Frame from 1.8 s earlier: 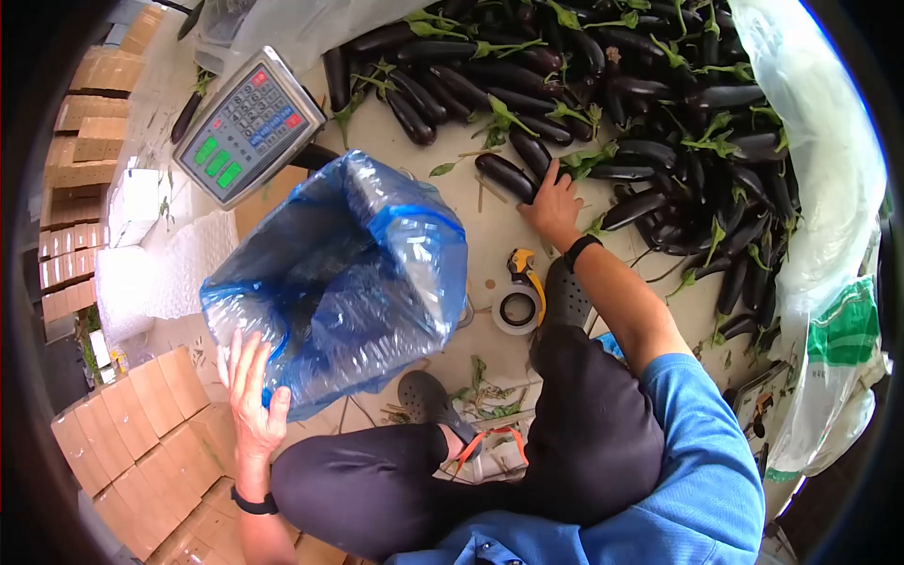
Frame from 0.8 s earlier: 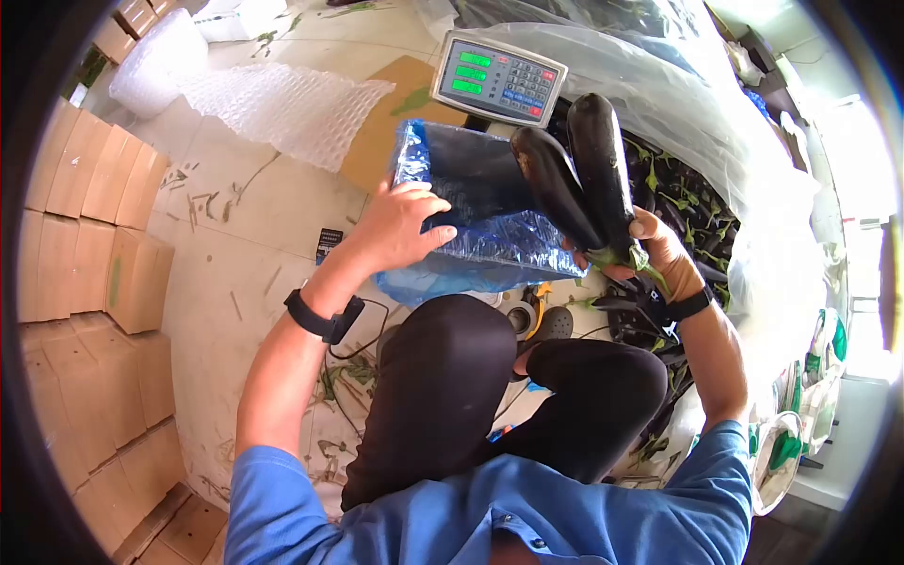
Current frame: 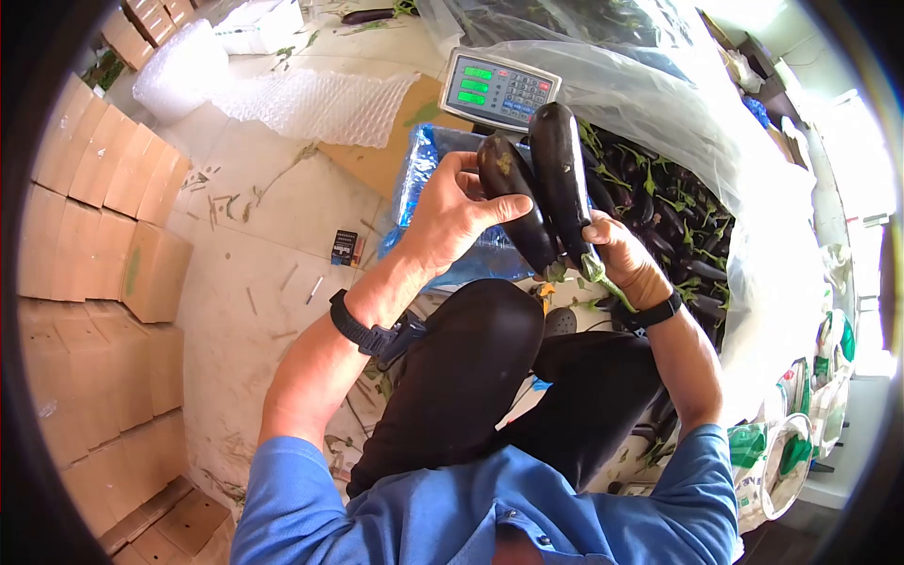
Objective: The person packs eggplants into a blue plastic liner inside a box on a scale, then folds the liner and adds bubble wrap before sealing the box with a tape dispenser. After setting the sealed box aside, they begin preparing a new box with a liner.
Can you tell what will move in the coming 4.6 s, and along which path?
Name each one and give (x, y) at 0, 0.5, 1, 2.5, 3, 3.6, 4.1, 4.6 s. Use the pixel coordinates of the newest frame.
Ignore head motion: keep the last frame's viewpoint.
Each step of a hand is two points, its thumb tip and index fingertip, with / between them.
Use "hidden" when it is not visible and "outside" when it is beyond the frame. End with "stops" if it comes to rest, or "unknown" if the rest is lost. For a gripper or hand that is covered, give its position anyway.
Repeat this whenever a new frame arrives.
long dark eggplant: (561, 177) (677, 219) (622, 387) hidden (437, 255) hidden hidden hidden
left hand: (525, 202)/(495, 164) (514, 189)/(507, 159) (396, 168)/(389, 154) (414, 216)/(420, 157) (412, 218)/(420, 160) (425, 214)/(432, 166) (469, 234)/(468, 225) (469, 206)/(479, 212)
right hand: (590, 232)/(550, 218) (672, 261)/(667, 249) (605, 394)/(601, 397) (455, 215)/(453, 207) (455, 256)/(451, 256) (583, 251)/(585, 247) (666, 355)/(658, 360) (673, 323)/(682, 331)

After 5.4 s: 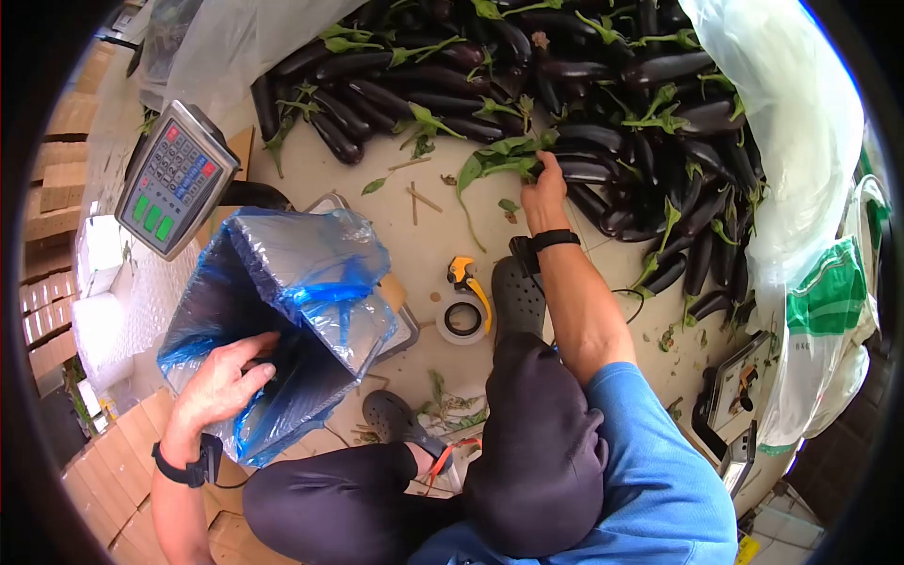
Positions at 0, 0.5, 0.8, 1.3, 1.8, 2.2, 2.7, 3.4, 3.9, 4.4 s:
pair of dark eggplants: (582, 155) (576, 153) (213, 354) (260, 332) (296, 308) hidden hidden hidden hidden hidden
glossy dark eggplant: hidden hidden hidden hidden hidden hidden (586, 220) (582, 248) (576, 266) (241, 318)
curved long-stemmed eggplant: hidden hidden hidden hidden hidden hidden (592, 153) (575, 138) stops
left hand: (269, 371)/(271, 337) (232, 411)/(231, 370) (181, 389)/(162, 367) (162, 374)/(153, 348) (162, 366)/(155, 344) (162, 362)/(153, 334) (260, 418)/(265, 389) (329, 442)/(327, 394) (332, 408)/(374, 355) (231, 424)/(191, 361)
right hand: (541, 150)/(542, 152) (567, 237)/(562, 190) (259, 458)/(219, 349) (266, 346)/(280, 309) (317, 310)/(310, 289) (268, 348)/(281, 344) (617, 191)/(628, 146) (584, 274)/(602, 258) (575, 303)/(582, 273) (671, 200)/(697, 198)

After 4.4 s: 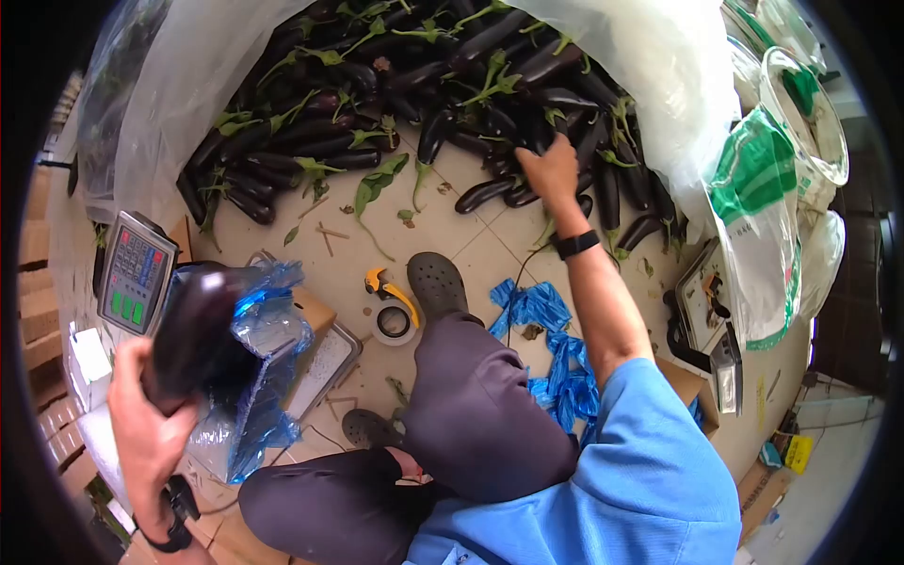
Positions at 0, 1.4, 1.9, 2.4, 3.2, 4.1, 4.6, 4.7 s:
glossy dark eggplant: (189, 336) (214, 370) (253, 319) hidden hidden hidden hidden hidden
plump purple eggplant: hidden hidden hidden (533, 217) (182, 458) (124, 385) (234, 364) (250, 349)
glossy dark eggplant: hidden hidden hidden (521, 167) (118, 382) (96, 383) (220, 340) (239, 327)
left hand: (186, 396)/(157, 352) (208, 369)/(214, 341) (244, 342)/(239, 322) (236, 334)/(236, 333) (157, 439)/(138, 429) (136, 419)/(86, 350) (242, 356)/(233, 306) (259, 346)/(251, 309)
right hand: (518, 148)/(550, 137) (520, 146)/(566, 146) (519, 147)/(569, 142) (534, 185)/(531, 192) (126, 387)/(137, 386) (172, 425)/(164, 366) (473, 288)/(473, 275) (499, 297)/(502, 288)

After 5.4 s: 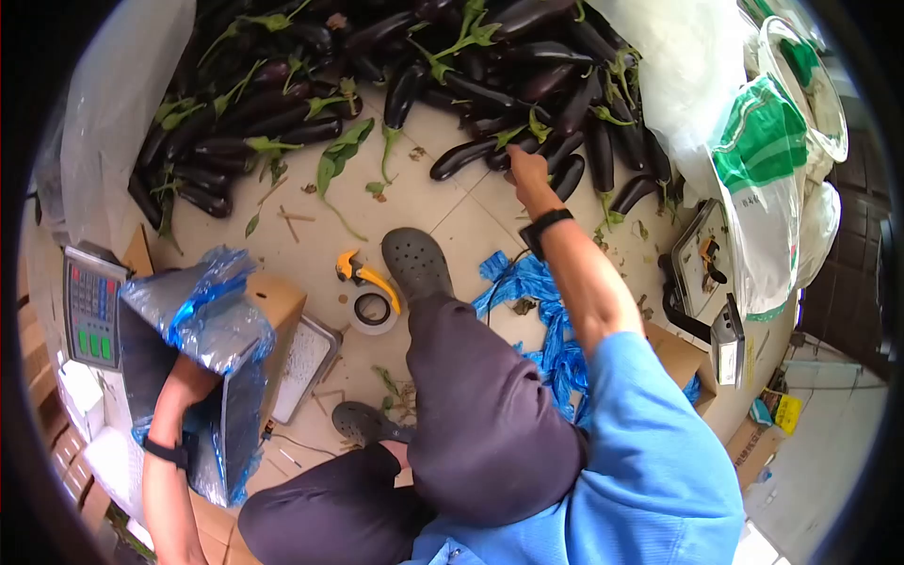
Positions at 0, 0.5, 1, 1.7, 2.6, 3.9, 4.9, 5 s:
small dark eggplant: (562, 148) (562, 148) (574, 157) (580, 217) (555, 166) stops
long-stemmed dark eggplant: (566, 178) (566, 178) (578, 189) (565, 249) (604, 193) (157, 464) (204, 352) (203, 359)
large long eggplant: (511, 153) (542, 163) (556, 166) (620, 248) (597, 180) (59, 429) (236, 353) (227, 339)
left hand: (224, 365)/(228, 341) (155, 369)/(155, 345) (176, 415)/(168, 380) (194, 477)/(179, 438) (195, 446)/(182, 408) (166, 508)/(134, 486) (203, 378)/(204, 367) (201, 386)/(203, 375)
right hand: (503, 153)/(506, 160) (523, 176)/(555, 174) (539, 195)/(575, 180) (614, 288)/(598, 273) (563, 184)/(573, 181) (169, 548)/(115, 438) (235, 473)/(209, 305) (207, 475)/(179, 285)

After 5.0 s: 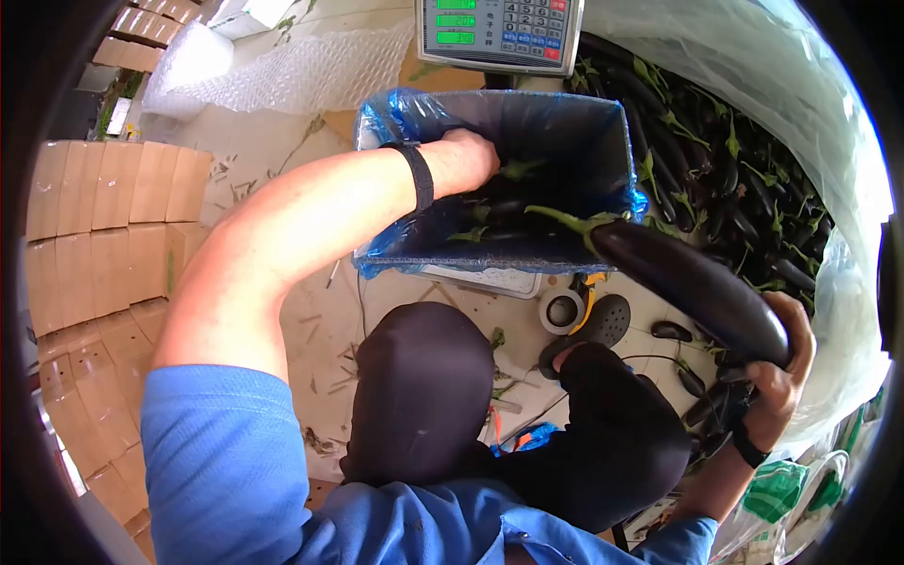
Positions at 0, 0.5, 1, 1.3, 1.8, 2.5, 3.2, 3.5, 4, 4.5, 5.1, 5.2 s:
blue plastic liner: (497, 184) (497, 184) (497, 184) (497, 184) (497, 184) (497, 180) (515, 204) (524, 198) (507, 194) stops
long-stemmed dark eggplant: (487, 172) (469, 181) (469, 181) (469, 181) (469, 181) (469, 181) (469, 181) hidden hidden hidden hidden hidden
large long eggplant: (692, 287) (695, 99) (423, 150) (454, 166) hidden hidden (482, 232) stops
thick reddish-purple eggplant: hidden hidden hidden hidden hidden hidden hidden hidden (790, 324) (772, 320) (702, 237) (633, 218)
left hand: (461, 177)/(466, 175) (408, 199)/(417, 192) (370, 242)/(362, 217) (374, 236)/(368, 214) (374, 236)/(365, 212) (440, 267)/(431, 254) (403, 296)/(403, 291) (386, 317)/(390, 313) (340, 321)/(343, 311) (354, 297)/(355, 288) (366, 243)/(357, 188) (387, 243)/(380, 187)

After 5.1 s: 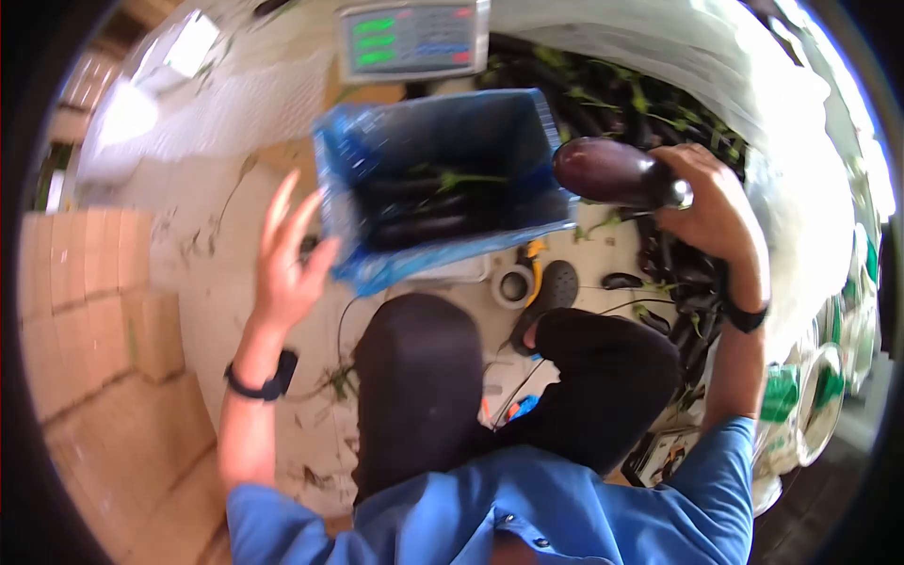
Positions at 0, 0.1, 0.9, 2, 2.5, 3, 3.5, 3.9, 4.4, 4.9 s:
thick reddish-purple eggplant: (616, 172) (552, 168) (406, 205) hidden hidden hidden hidden (406, 196) stops
slender dark eggplant: hidden hidden hidden hidden hidden hidden hidden (742, 257) (719, 200) (682, 215)
left hand: (335, 241)/(320, 194) (352, 239)/(339, 191) (418, 169)/(423, 169) (396, 163)/(400, 160) (383, 186)/(381, 177) (394, 168)/(401, 155) (397, 197)/(385, 174) (425, 142)/(413, 134) (385, 195)/(391, 169) (359, 212)/(358, 191)
right hand: (672, 208)/(660, 152) (631, 179)/(607, 137) (451, 208)/(446, 198) (463, 174)/(459, 170) (472, 167)/(461, 157) (440, 183)/(431, 175) (439, 217)/(436, 217) (648, 243)/(644, 238) (718, 183)/(711, 190) (689, 250)/(686, 233)

